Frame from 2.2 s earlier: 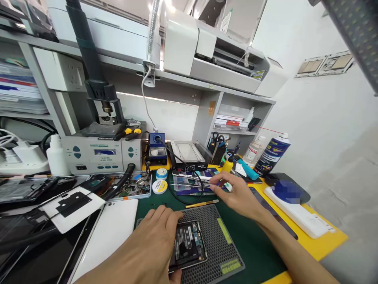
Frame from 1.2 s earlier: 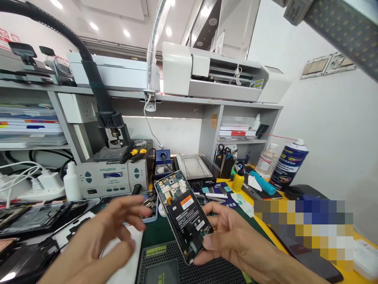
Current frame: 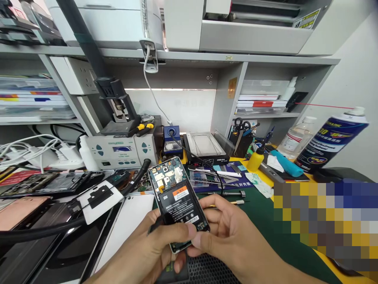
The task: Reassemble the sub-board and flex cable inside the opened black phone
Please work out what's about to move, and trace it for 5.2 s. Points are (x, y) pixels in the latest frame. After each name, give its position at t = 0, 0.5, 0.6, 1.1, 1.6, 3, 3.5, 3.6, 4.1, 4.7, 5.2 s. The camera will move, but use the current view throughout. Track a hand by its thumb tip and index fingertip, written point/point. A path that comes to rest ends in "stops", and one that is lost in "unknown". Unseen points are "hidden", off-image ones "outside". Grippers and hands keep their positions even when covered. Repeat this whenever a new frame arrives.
opened black phone: (178, 203) (175, 201) (175, 200) (177, 200) (181, 196) (180, 196) (178, 195) (178, 195) (178, 194) (176, 193) (179, 194)
left hand: (197, 230)/(193, 219) (200, 229)/(198, 218) (198, 229)/(194, 222) (198, 235)/(198, 222) (198, 224)/(199, 204) (201, 223)/(194, 224) (207, 219)/(198, 227) (211, 218)/(199, 229) (206, 218)/(199, 232) (196, 221)/(188, 228) (199, 223)/(192, 228)
right hand: (185, 248)/(191, 213) (193, 224)/(186, 213) (191, 223)/(185, 213) (194, 224)/(193, 216) (196, 217)/(194, 209) (195, 220)/(192, 212) (194, 222)/(193, 211) (194, 222)/(192, 210) (195, 217)/(188, 203) (194, 220)/(184, 202) (195, 219)/(185, 199)

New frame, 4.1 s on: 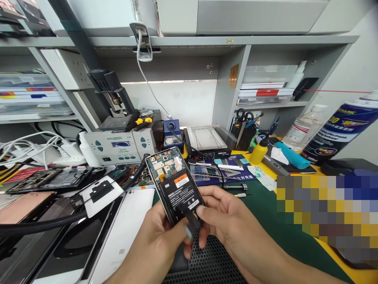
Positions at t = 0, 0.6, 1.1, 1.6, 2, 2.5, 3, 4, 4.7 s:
opened black phone: (176, 188) (174, 187) (177, 188) (176, 190) (177, 190) (177, 190) (178, 193) (180, 197) (163, 179)
left hand: (205, 211)/(198, 226) (194, 214)/(187, 221) (198, 217)/(190, 221) (195, 223)/(192, 224) (201, 220)/(199, 221) (202, 220)/(195, 223) (191, 230)/(192, 223) (192, 235)/(191, 229) (178, 212)/(170, 221)
right hand: (194, 210)/(187, 197) (192, 214)/(183, 196) (192, 212)/(183, 193) (189, 217)/(186, 196) (191, 220)/(184, 207) (190, 221)/(186, 210) (190, 217)/(185, 213) (188, 225)/(184, 214) (225, 166)/(222, 166)

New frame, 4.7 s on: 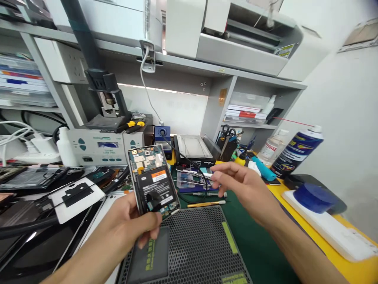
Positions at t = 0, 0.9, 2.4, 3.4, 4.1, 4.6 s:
opened black phone: (153, 183) (125, 185) (147, 216) (150, 228) stops
metal tweezers: (194, 175) (194, 175) (214, 215) (200, 239) (196, 240) (193, 240)
left hand: (165, 215)/(157, 224) (131, 204)/(129, 203) (141, 259)/(167, 220) (144, 277)/(169, 239) (145, 274)/(168, 237) (148, 272)/(169, 238)
right hand: (211, 174)/(208, 174) (201, 187)/(199, 180) (177, 242)/(173, 238) (170, 261)/(160, 257) (171, 266)/(160, 260) (167, 262)/(159, 255)

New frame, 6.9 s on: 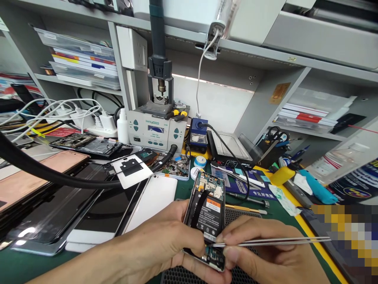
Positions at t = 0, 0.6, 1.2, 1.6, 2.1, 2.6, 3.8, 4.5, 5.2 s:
metal tweezers: (269, 241) (265, 241) (270, 245) (269, 243) (267, 233) (272, 239) (277, 244) stops
left hand: (216, 264)/(232, 239) (221, 259)/(236, 237) (216, 265)/(234, 239) (219, 263)/(235, 243) (218, 257)/(239, 232) (213, 255)/(233, 231) (213, 253)/(233, 235) (213, 254)/(231, 236) (215, 257)/(232, 236)
right hand: (223, 252)/(224, 246) (225, 252)/(227, 249) (224, 252)/(225, 247) (224, 253)/(225, 249) (227, 237)/(228, 236) (226, 245)/(230, 242) (228, 246)/(228, 241) (228, 250)/(229, 245) (226, 250)/(228, 242)

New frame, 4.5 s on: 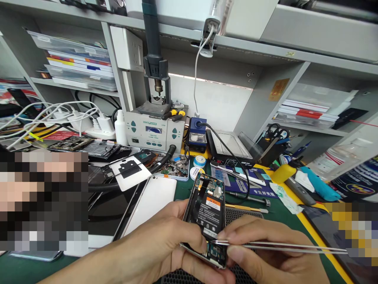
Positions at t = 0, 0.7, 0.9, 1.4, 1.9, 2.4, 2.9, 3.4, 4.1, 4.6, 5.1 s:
metal tweezers: (278, 247) (276, 247) (275, 246) (272, 244) (271, 244) (267, 239) (262, 235) (266, 239) (268, 240) (268, 242) (270, 245)
right hand: (228, 252)/(228, 247) (226, 252)/(227, 245) (226, 252)/(225, 245) (223, 246)/(223, 241) (224, 250)/(224, 246) (220, 235)/(215, 225) (222, 239)/(220, 242) (223, 242)/(223, 246) (224, 246)/(223, 249) (223, 247)/(221, 247) (224, 252)/(220, 252)

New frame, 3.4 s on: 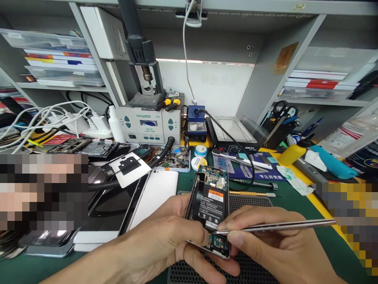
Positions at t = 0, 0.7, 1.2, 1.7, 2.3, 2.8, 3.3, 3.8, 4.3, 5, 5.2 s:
metal tweezers: (273, 227) (275, 229) (275, 230) (278, 234) (277, 228) (272, 226) (267, 223) (266, 222) (268, 222) (272, 225) (273, 225)
left hand: (217, 245)/(236, 223) (212, 249)/(237, 227) (213, 245)/(233, 224) (218, 250)/(239, 229) (209, 244)/(235, 223) (208, 240)/(235, 225) (207, 238)/(234, 227) (207, 238)/(233, 230) (208, 240)/(233, 232) stops
right hand: (226, 232)/(226, 237) (227, 236)/(226, 240) (227, 237)/(223, 239) (227, 242)/(222, 244) (229, 234)/(226, 238) (226, 230)/(224, 233) (226, 227)/(224, 227) (223, 228)/(221, 228) (225, 230)/(221, 229) (224, 228)/(221, 230) (226, 232)/(221, 234)

